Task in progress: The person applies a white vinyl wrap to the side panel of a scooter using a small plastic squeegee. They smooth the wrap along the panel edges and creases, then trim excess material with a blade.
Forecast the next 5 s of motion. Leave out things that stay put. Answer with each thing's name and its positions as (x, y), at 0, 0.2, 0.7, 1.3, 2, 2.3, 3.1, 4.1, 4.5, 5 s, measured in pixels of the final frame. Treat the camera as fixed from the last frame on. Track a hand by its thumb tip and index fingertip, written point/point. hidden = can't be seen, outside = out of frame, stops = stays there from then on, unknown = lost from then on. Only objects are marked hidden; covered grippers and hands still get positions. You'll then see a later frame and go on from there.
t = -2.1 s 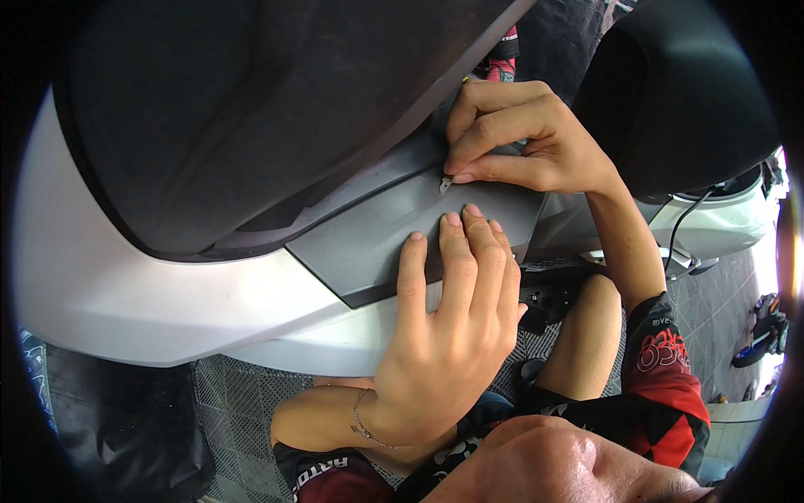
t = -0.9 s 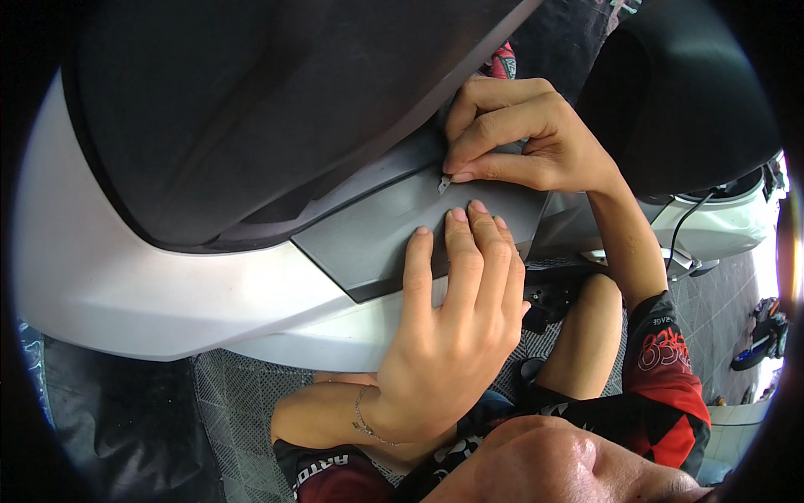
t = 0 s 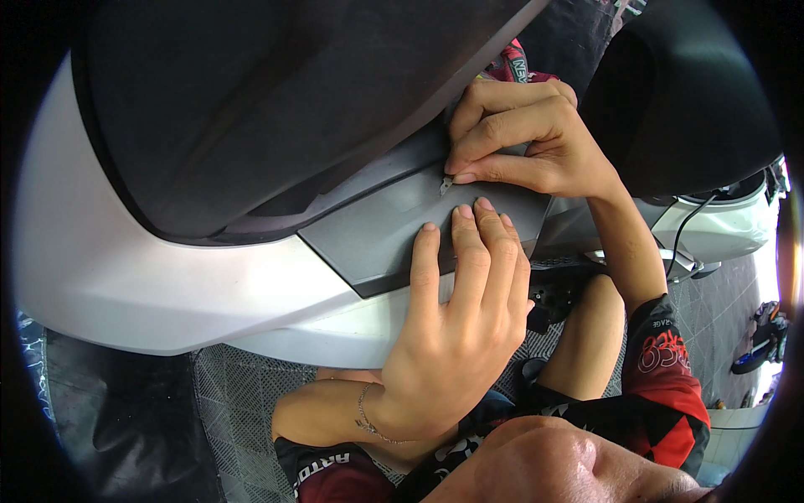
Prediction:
small metal blade: (447, 184) (447, 183) (447, 183) (449, 184) (441, 186) (439, 186) (472, 152) (531, 262) (533, 282) (452, 184)
left hand: (507, 282)/(489, 233) (508, 284)/(491, 234) (509, 283)/(492, 234) (509, 285)/(491, 234) (509, 284)/(490, 235) (510, 282)/(490, 235) (520, 300)/(487, 227) (515, 285)/(538, 252) (527, 329)/(527, 312) (506, 342)/(502, 303)
right hand: (463, 181)/(456, 169) (462, 181)/(456, 168) (462, 184)/(456, 170) (464, 182)/(457, 170) (457, 183)/(450, 171) (454, 183)/(447, 171) (489, 154)/(484, 141) (537, 268)/(547, 252) (542, 276)/(541, 263) (479, 194)/(471, 178)

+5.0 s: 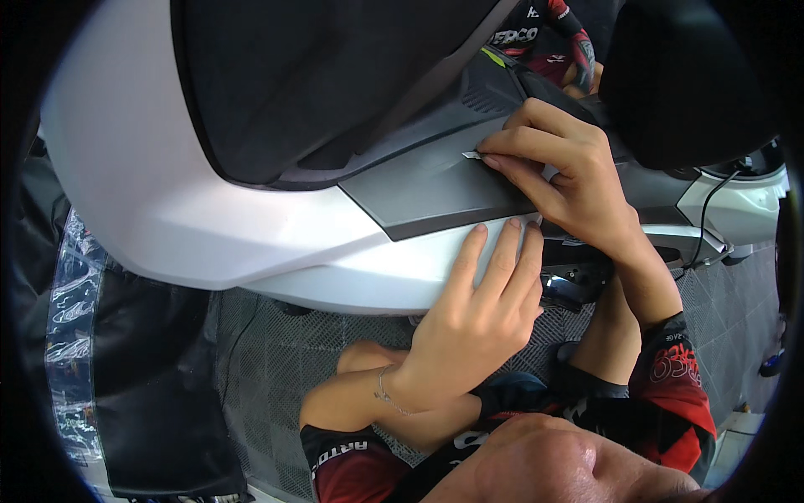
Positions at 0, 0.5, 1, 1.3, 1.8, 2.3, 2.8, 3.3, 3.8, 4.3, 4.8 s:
small metal blade: (474, 155) (472, 157) (469, 160) (463, 159) (452, 166) (450, 170) (537, 132) (524, 134) (473, 162) (484, 163) (480, 171)
left hand: (532, 308)/(526, 268) (525, 321)/(518, 278) (526, 323)/(516, 282) (527, 323)/(515, 281) (526, 323)/(513, 281) (529, 323)/(520, 279) (540, 239)/(468, 153) (532, 229)/(504, 149) (551, 291)/(538, 224) (556, 272)/(518, 224) (546, 276)/(507, 236)
right hand: (499, 163)/(491, 148) (499, 167)/(488, 152) (495, 169)/(489, 154) (492, 170)/(480, 154) (484, 173)/(472, 158) (484, 170)/(473, 154) (552, 140)/(551, 126) (540, 139)/(537, 128) (495, 167)/(487, 153) (505, 168)/(496, 152) (497, 177)/(489, 163)

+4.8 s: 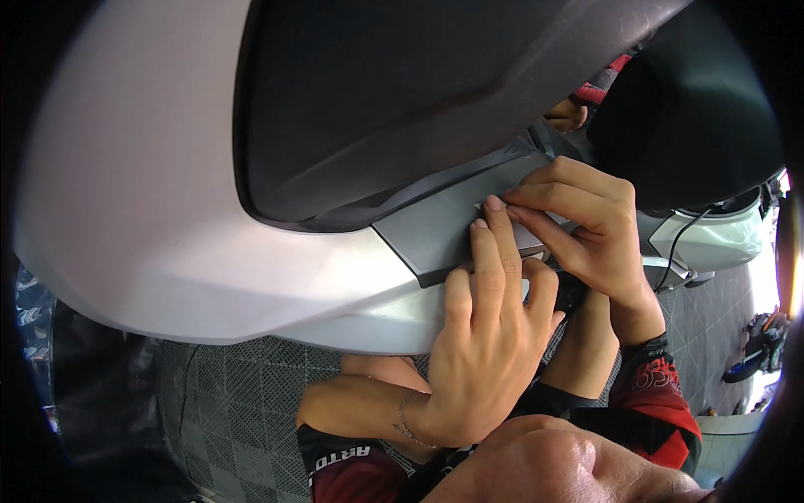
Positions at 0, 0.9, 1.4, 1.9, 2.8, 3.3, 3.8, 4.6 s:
small metal blade: (501, 205) (486, 214) (480, 212) (484, 212) (477, 202) (472, 190) (481, 201) (491, 211)
left hand: (545, 304)/(518, 268) (541, 315)/(505, 299) (541, 326)/(504, 312) (540, 320)/(504, 306) (537, 308)/(504, 295) (534, 302)/(500, 284) (538, 308)/(506, 293) (547, 315)/(511, 296)
right hand: (516, 213)/(513, 200) (504, 221)/(500, 207) (503, 220)/(495, 207) (506, 226)/(501, 209) (500, 219)/(495, 199) (497, 208)/(488, 188) (505, 217)/(499, 198) (514, 226)/(508, 205)

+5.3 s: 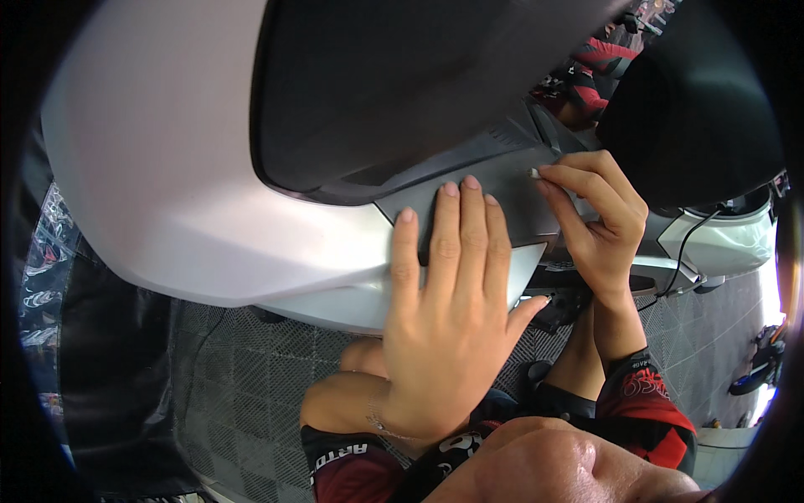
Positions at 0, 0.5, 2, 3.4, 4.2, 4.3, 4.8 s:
small metal blade: (534, 174) (607, 206) (487, 247) (474, 245) (458, 246) (455, 245) (479, 253)
left hand: (528, 304)/(485, 212) (483, 302)/(413, 227) (509, 305)/(465, 263) (525, 301)/(447, 262) (508, 284)/(442, 269) (504, 284)/(439, 270) (524, 300)/(458, 254)
right hand: (543, 186)/(545, 171) (607, 220)/(611, 208) (524, 271)/(514, 236) (517, 268)/(501, 237) (501, 273)/(488, 235) (499, 274)/(486, 235) (504, 263)/(502, 238)

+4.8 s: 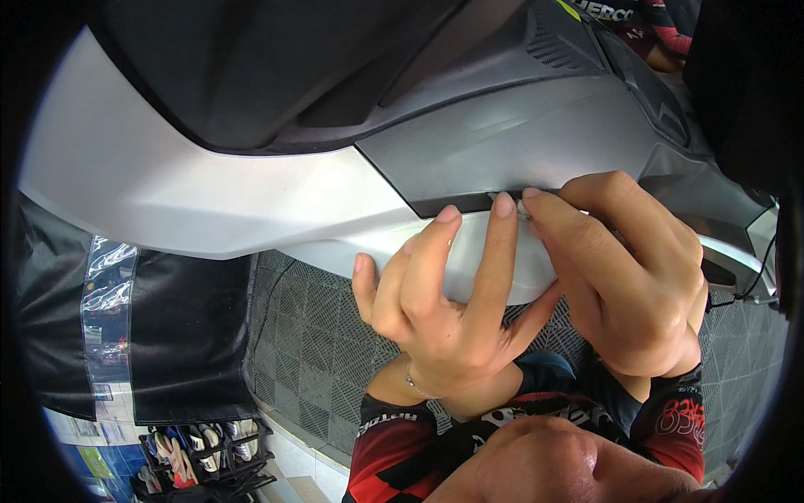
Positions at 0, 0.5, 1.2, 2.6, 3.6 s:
small metal blade: (516, 206) (512, 200) (572, 281) (540, 197) hidden
left hand: (572, 275)/(496, 205) (572, 269)/(498, 199) (566, 321)/(538, 285) (580, 266)/(527, 202) (579, 266)/(506, 205)
right hand: (553, 223)/(543, 191) (552, 219)/(541, 190) (590, 296)/(581, 270) (575, 228)/(561, 191) unknown

